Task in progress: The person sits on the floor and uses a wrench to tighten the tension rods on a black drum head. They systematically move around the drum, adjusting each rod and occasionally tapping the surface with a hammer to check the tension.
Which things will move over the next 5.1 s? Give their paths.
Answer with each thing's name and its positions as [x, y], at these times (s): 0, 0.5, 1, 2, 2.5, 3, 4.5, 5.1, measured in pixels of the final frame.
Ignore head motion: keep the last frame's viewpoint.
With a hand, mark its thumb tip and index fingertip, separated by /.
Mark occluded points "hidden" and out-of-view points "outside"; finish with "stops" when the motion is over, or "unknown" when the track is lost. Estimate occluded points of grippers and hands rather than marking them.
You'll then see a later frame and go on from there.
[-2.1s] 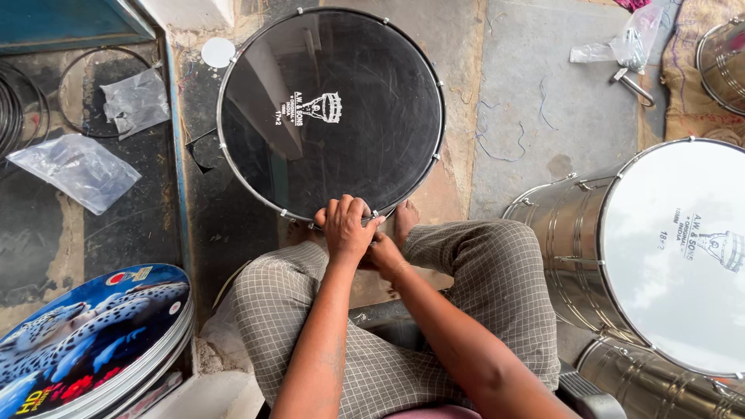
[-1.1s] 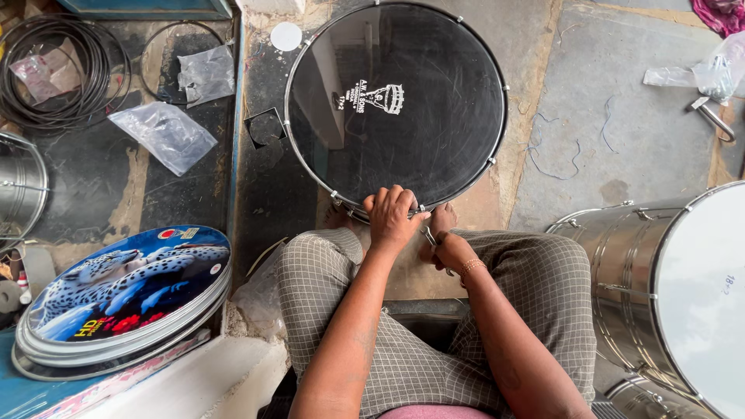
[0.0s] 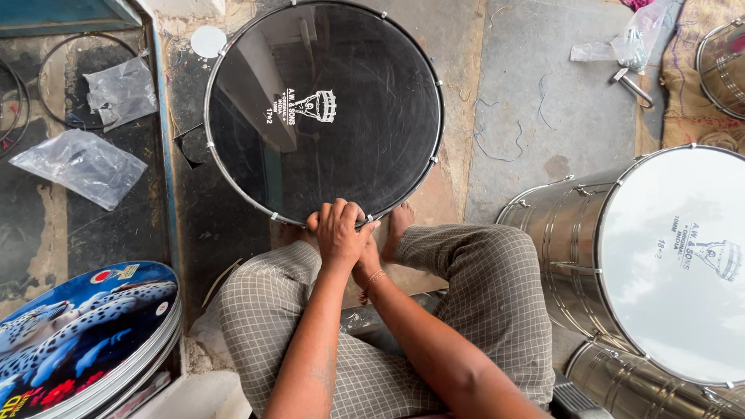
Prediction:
steel drum with black head: [325, 115] [313, 120] [316, 118] [318, 119] [319, 120] [318, 129] [325, 121] [322, 119]
silver open-ended wrench: [374, 237] [372, 226] [362, 245] [417, 213] [414, 186] [432, 176] hidden hidden
left hand: [377, 224]/[359, 218] [370, 224]/[353, 217] [371, 222]/[354, 216] [297, 179]/[283, 173] [249, 176]/[243, 186] [319, 216]/[303, 221] [370, 229]/[352, 222] [369, 230]/[353, 223]
right hand: [349, 233]/[347, 226] [381, 242]/[389, 235] [357, 254]/[357, 251] [408, 218]/[408, 223] [406, 179]/[407, 188] [432, 174]/[429, 174] [362, 267]/[361, 267] [343, 240]/[339, 242]

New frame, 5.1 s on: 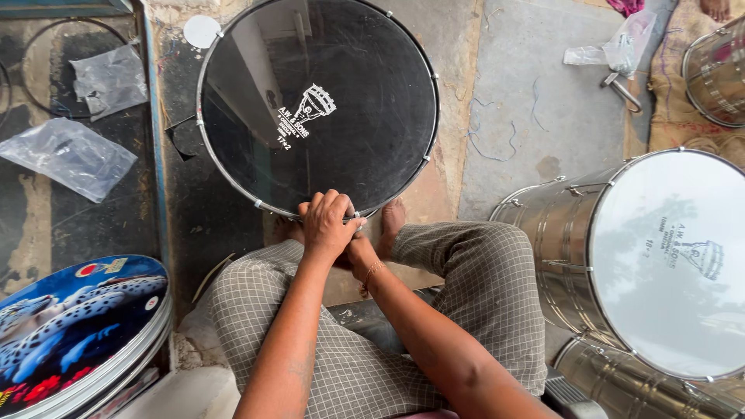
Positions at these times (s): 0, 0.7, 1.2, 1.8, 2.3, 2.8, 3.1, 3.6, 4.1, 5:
silver open-ended wrench: hidden [372, 224] [374, 229] [376, 236] hidden hidden hidden [370, 247] hidden hidden
right hand: [338, 234]/[334, 236] [380, 233]/[381, 223] [338, 228]/[335, 223] [378, 249]/[381, 250] [335, 235]/[336, 231] [336, 232]/[336, 230] [343, 238]/[340, 231] [371, 256]/[371, 254] [341, 236]/[338, 233] [327, 233]/[328, 226]

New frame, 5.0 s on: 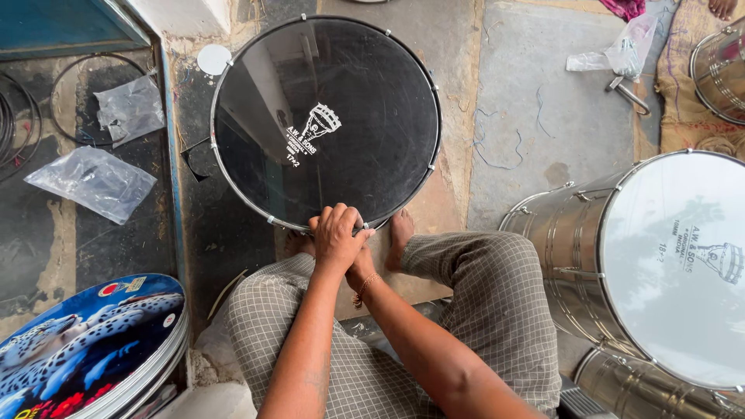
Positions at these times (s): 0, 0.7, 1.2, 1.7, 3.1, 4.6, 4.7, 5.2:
steel drum with black head: [326, 126] [323, 129] [329, 132] [330, 136] [337, 119] [334, 122] [329, 130] [307, 138]
silver open-ended wrench: hidden [415, 219] [446, 158] [442, 213] [454, 125] [448, 109] [448, 125] [447, 198]
left hand: [373, 232]/[358, 224] [227, 177]/[213, 185] [292, 217]/[294, 226] [288, 226]/[283, 231] [107, 190]/[89, 193] [246, 174]/[233, 177] [257, 201]/[244, 204] [208, 156]/[192, 157]
right hand: [335, 245]/[335, 239] [413, 206]/[411, 214] [436, 158]/[435, 166] [437, 219]/[434, 213] [440, 129]/[444, 139] [438, 111]/[446, 117] [432, 100]/[444, 108] [443, 194]/[433, 197]

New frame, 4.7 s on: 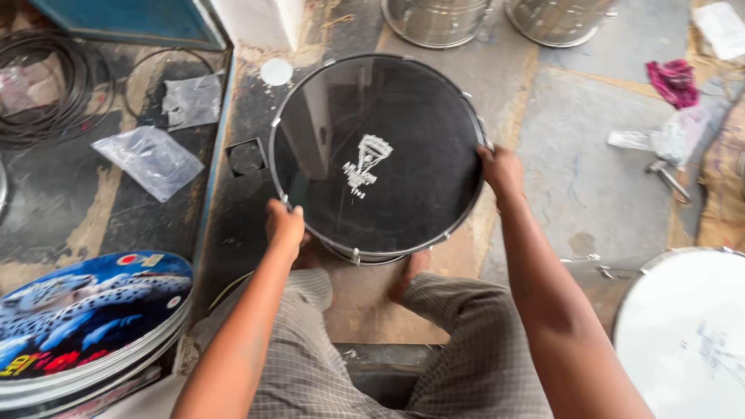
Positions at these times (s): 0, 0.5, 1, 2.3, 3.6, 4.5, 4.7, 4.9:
steel drum with black head: [377, 157] [353, 160] [366, 156] [368, 172] [368, 166] [361, 162] stops
silver open-ended wrench: [489, 175] [475, 243] [497, 182] [477, 215] hidden [352, 222] [336, 219] [315, 217]
left hand: [298, 208]/[285, 208] [264, 158]/[248, 156] [271, 162]/[269, 167] [274, 193]/[275, 203] [285, 192]/[274, 202] [358, 197]/[363, 207] [343, 195]/[346, 206] [324, 199]/[324, 200]
right hand: [479, 149]/[488, 158] [472, 239]/[461, 239] [488, 185]/[486, 183] [456, 217]/[463, 212] [470, 192]/[475, 188] [480, 199]/[483, 182] [651, 189]/[642, 187] [731, 198]/[710, 205]

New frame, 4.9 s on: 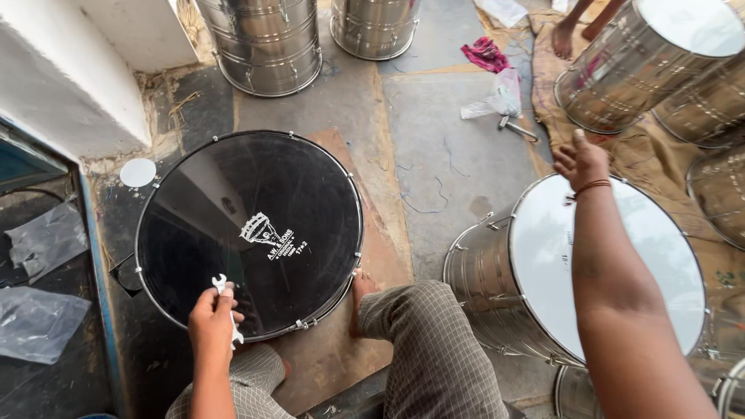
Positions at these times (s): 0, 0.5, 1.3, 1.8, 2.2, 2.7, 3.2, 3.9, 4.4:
steel drum with black head: [249, 235] [249, 235] [249, 235] [252, 240] [266, 231] [268, 228] [257, 232] [247, 240] [252, 238]
silver open-ended wrench: [228, 310] [257, 286] [495, 283] [576, 280] stops
small metal hammer: [519, 129] [519, 129] [519, 129] [519, 129] [519, 129] [519, 129] [520, 131] [521, 135] [457, 130]
left hand: [231, 287]/[234, 287] [267, 286]/[265, 276] [412, 309]/[397, 285] [179, 311]/[156, 318] [187, 302]/[175, 304] [188, 301]/[178, 306] [183, 305]/[178, 309] [168, 318]/[159, 322] [169, 312]/[166, 317]
right hand: [577, 126]/[569, 135] [556, 131]/[550, 138] [517, 258]/[511, 254] [560, 223]/[564, 218] [528, 176]/[528, 173] [525, 170]/[525, 169] [531, 164]/[533, 161] [531, 133]/[520, 117] [449, 139]/[447, 131]

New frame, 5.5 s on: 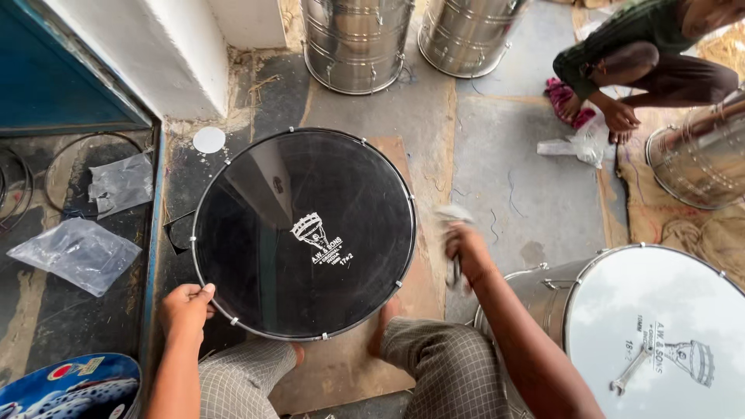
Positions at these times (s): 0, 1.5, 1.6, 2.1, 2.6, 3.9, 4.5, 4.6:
steel drum with black head: [304, 234] [305, 236] [306, 234] [309, 234] [308, 233] [330, 224] [311, 236] [307, 239]
small metal hammer: [454, 242] [458, 193] [440, 197] [438, 192] [465, 248] [405, 230] [211, 195] [193, 190]
left hand: [210, 287]/[207, 289] [213, 285]/[209, 285] [212, 284]/[208, 283] [217, 284]/[213, 285] [216, 281]/[213, 282] [247, 267]/[243, 277] [261, 267]/[252, 272] [261, 268]/[253, 272]
right hand: [450, 224]/[443, 224] [451, 177]/[445, 178] [442, 181]/[436, 181] [437, 179]/[433, 182] [458, 230]/[456, 230] [387, 232]/[383, 215] [206, 208]/[201, 213] [200, 206]/[194, 211]

